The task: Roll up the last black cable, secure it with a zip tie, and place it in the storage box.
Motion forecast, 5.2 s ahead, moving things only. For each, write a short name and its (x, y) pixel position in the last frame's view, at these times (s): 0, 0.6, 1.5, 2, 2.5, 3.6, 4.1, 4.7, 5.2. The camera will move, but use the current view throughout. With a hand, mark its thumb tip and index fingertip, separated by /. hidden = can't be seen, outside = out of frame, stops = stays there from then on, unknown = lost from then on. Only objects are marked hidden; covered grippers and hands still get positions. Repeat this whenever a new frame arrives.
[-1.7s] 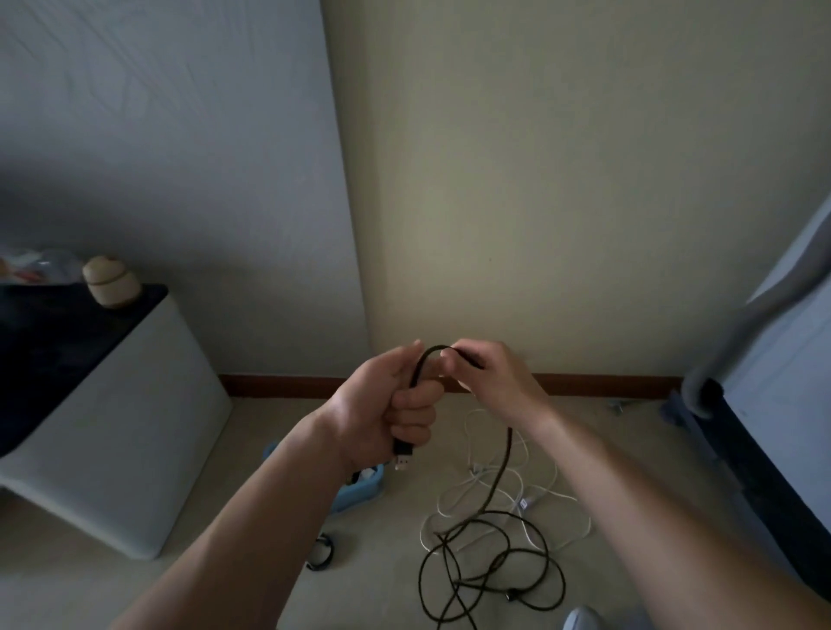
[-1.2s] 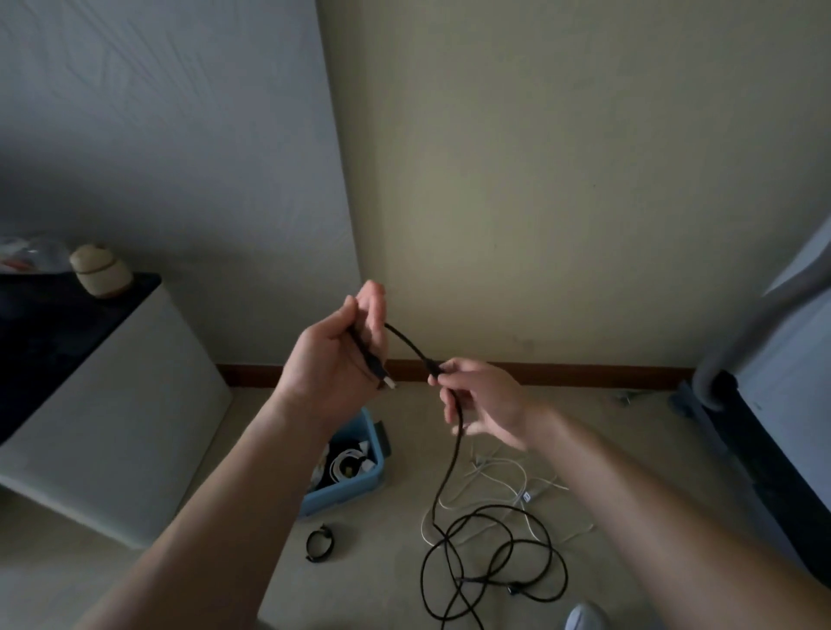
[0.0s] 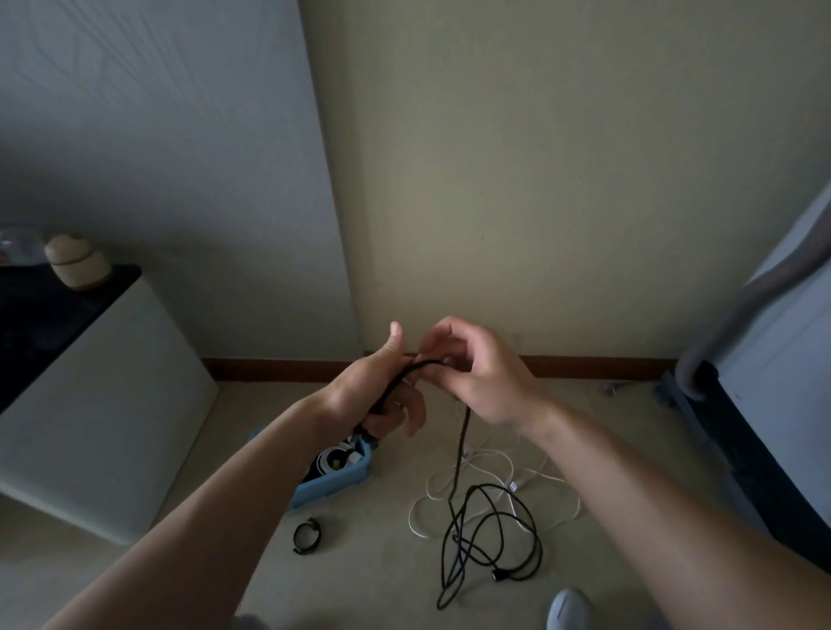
black USB cable: (462, 500) (468, 479) (476, 507) (467, 516) (493, 509) (475, 519) (461, 501) (497, 466) (456, 460)
left hand: (407, 323)/(439, 399) (405, 312)/(413, 359) (315, 297)/(328, 284) (386, 321)/(401, 341) (429, 354)/(431, 385) (329, 289)/(365, 293) (405, 345)/(423, 380) (438, 358)/(430, 403) (362, 292)/(366, 318)
right hand: (416, 372)/(423, 355) (431, 338)/(451, 384) (414, 417)/(408, 421) (406, 384)/(407, 392) (434, 342)/(450, 346) (407, 398)/(399, 405) (404, 394)/(398, 391) (449, 345)/(455, 340) (427, 375)/(420, 407)

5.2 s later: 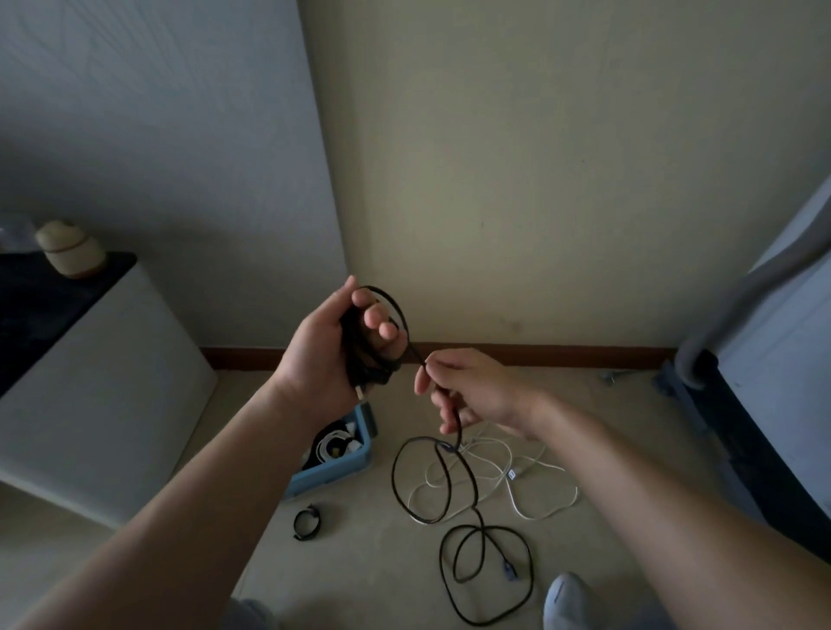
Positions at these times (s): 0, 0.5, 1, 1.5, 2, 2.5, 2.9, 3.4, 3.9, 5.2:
black USB cable: (454, 448) (464, 464) (459, 450) (494, 395) (419, 347) (356, 341) (359, 347) (420, 369) (430, 378) (390, 337)
left hand: (359, 278)/(363, 305) (306, 277)/(322, 264) (387, 321)/(403, 322) (437, 346)/(426, 389) (393, 295)/(377, 325) (341, 272)/(372, 271) (350, 280)/(367, 279) (447, 386)/(422, 413) (416, 369)/(388, 393) (412, 347)/(395, 375)
right hand: (426, 363)/(419, 395) (398, 386)/(372, 375) (389, 371)/(418, 391) (428, 341)/(445, 339) (440, 345)/(457, 364) (429, 411)/(423, 417) (402, 431)/(406, 436) (437, 410)/(442, 398) (464, 386)/(452, 372) (442, 339)/(451, 356)

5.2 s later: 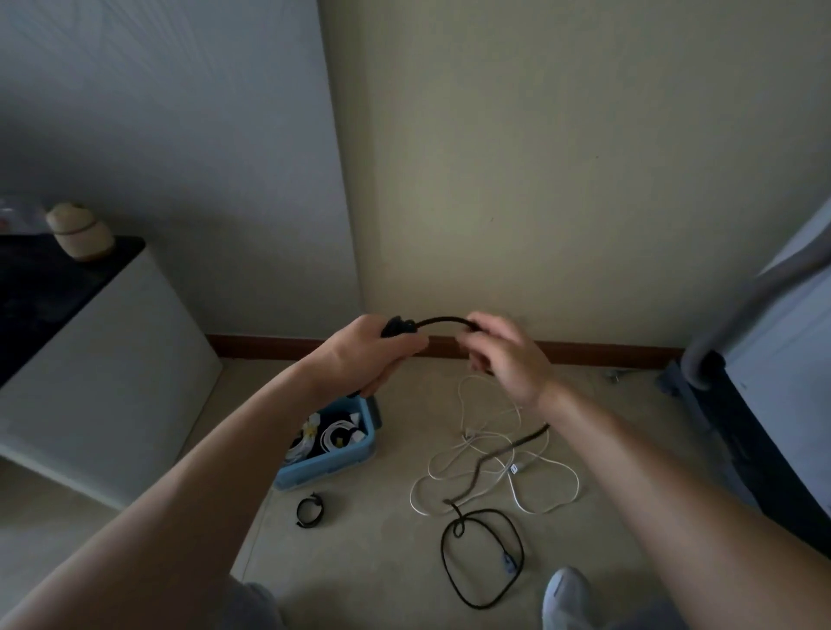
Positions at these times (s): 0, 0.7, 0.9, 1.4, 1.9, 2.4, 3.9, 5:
black USB cable: (403, 327) (377, 344) (367, 334) (369, 337) (417, 360) (454, 355) (418, 371) (362, 341)
left hand: (424, 338)/(407, 365) (387, 273)/(395, 293) (353, 261)/(373, 276) (374, 286)/(391, 305) (432, 310)/(447, 371) (434, 307)/(419, 336) (450, 318)/(440, 379) (376, 313)/(375, 289)
right hand: (455, 331)/(463, 348) (438, 346)/(436, 376) (425, 372)/(410, 392) (412, 378)/(389, 369) (459, 315)/(463, 312) (461, 316)/(464, 346) (428, 340)/(476, 348) (435, 385)/(422, 412)

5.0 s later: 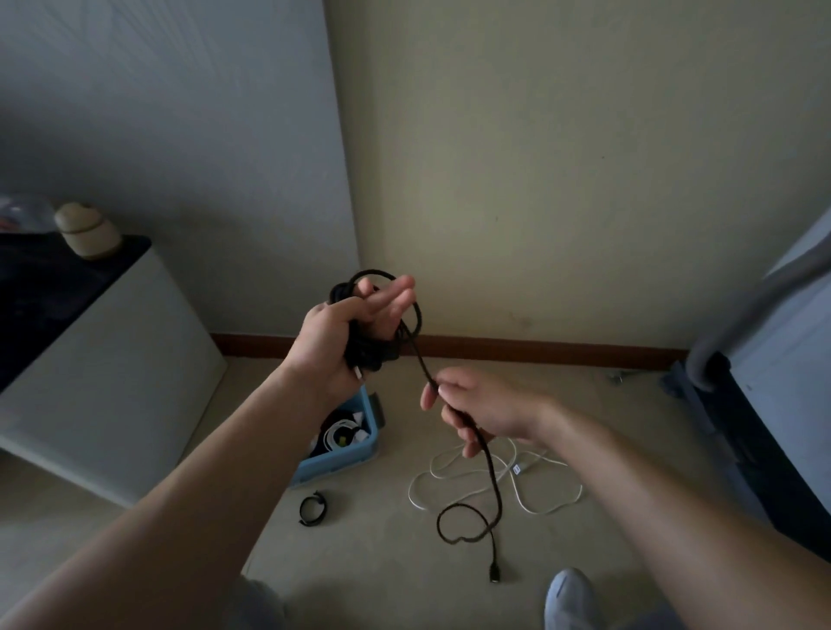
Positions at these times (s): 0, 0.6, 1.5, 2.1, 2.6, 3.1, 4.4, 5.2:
black USB cable: (366, 340) (349, 300) (454, 347) (450, 355) (358, 338) (350, 293) (443, 362) (357, 331)
left hand: (380, 312)/(379, 288) (374, 309)/(371, 280) (475, 352)/(478, 377) (433, 308)/(430, 337) (338, 268)/(354, 290) (378, 280)/(393, 319) (432, 313)/(429, 347) (345, 268)/(348, 293)
right hand: (439, 385)/(426, 411) (394, 408)/(403, 430) (463, 312)/(476, 325) (459, 328)/(472, 358) (419, 400)/(399, 398) (396, 391)/(380, 399) (456, 326)/(460, 338) (407, 415)/(382, 375)

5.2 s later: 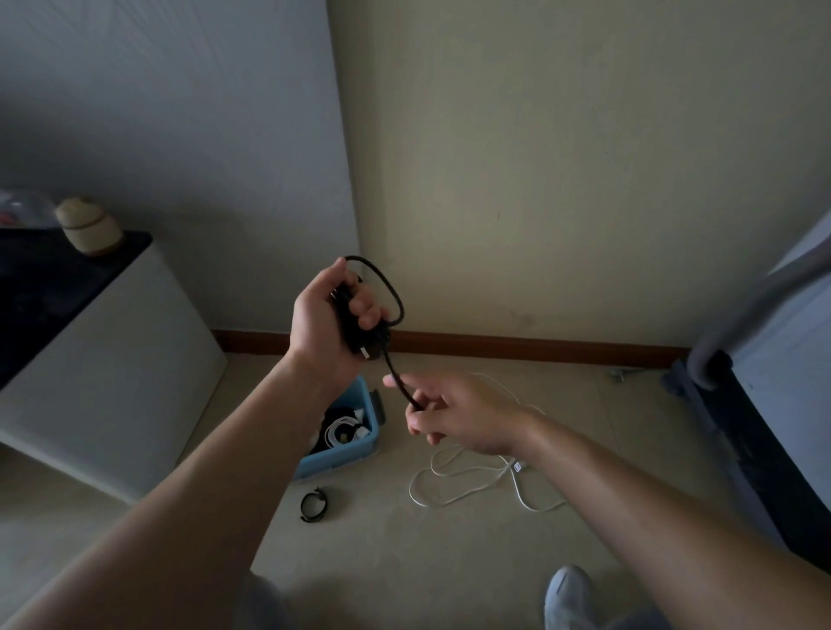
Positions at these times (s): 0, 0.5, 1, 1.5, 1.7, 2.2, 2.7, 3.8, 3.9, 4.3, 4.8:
black USB cable: (360, 327) (386, 309) (441, 362) (418, 387) (379, 415) (277, 462) (273, 487) (286, 478) (292, 457) (312, 377) (389, 386)
black strap tie: (313, 505) (313, 505) (313, 505) (313, 505) (313, 505) (313, 505) (310, 503) (343, 461) (350, 445) (375, 390) (421, 391)
black strap tie: hidden hidden hidden hidden hidden (294, 504) (307, 502) (326, 536) stops
left hand: (348, 265)/(350, 289) (415, 300)/(410, 348) (454, 312)/(461, 372) (428, 363)/(415, 388) (389, 380)/(381, 406) (288, 465)/(277, 483) (280, 494)/(265, 507) (315, 440)/(304, 455) (320, 420)/(312, 435) (331, 335)/(339, 355) (411, 341)/(422, 363)
right hand: (409, 412)/(385, 372) (423, 366)/(416, 362) (463, 317)/(472, 312) (432, 342)/(436, 349) (394, 378)/(388, 382) (332, 471)/(322, 469) (324, 508)/(317, 500) (337, 447)/(334, 449) (339, 430)/(335, 430) (346, 373)/(350, 366) (398, 375)/(403, 364)

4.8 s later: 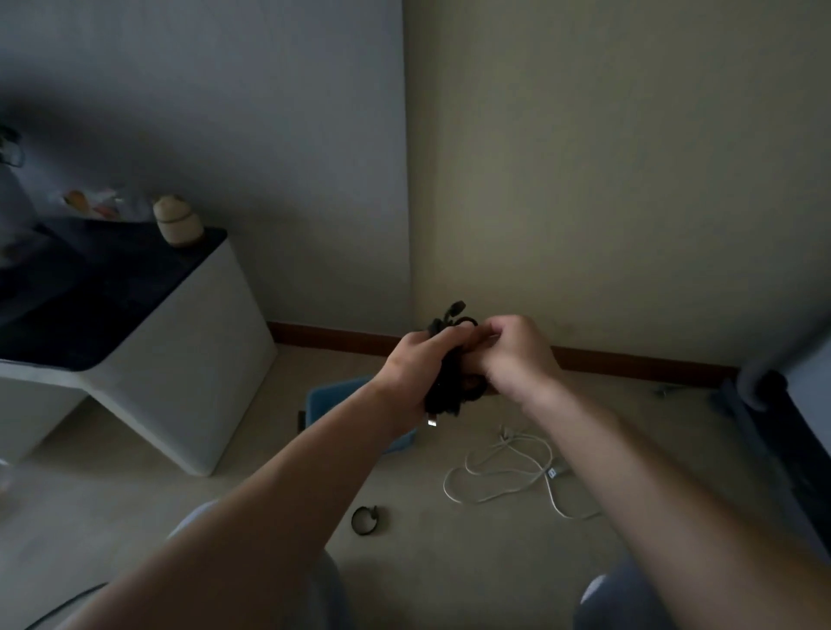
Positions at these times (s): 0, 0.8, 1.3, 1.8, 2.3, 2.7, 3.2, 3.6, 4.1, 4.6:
black USB cable: (448, 370) (458, 363) (464, 370) (469, 355) (477, 361) (467, 355) (462, 357) (461, 356) (460, 357) (456, 361)
black strap tie: (478, 377) (485, 372) (496, 379) (509, 376) (516, 378) (497, 363) (480, 343) stops
left hand: (470, 330)/(479, 351) (495, 307)/(487, 345) (478, 327)/(493, 343) (471, 340)/(489, 344) (481, 347)/(509, 352) (470, 335)/(494, 336) (466, 339)/(487, 342) (468, 339)/(482, 341) (467, 345)/(481, 343) (466, 347)/(470, 356)
right hand: (456, 362)/(462, 351) (471, 350)/(468, 348) (449, 369)/(438, 349) (466, 363)/(444, 343) (476, 366)/(452, 349) (484, 364)/(461, 321) (488, 340)/(487, 320) (492, 340)/(486, 321) (487, 340)/(485, 326) (477, 342)/(477, 332)

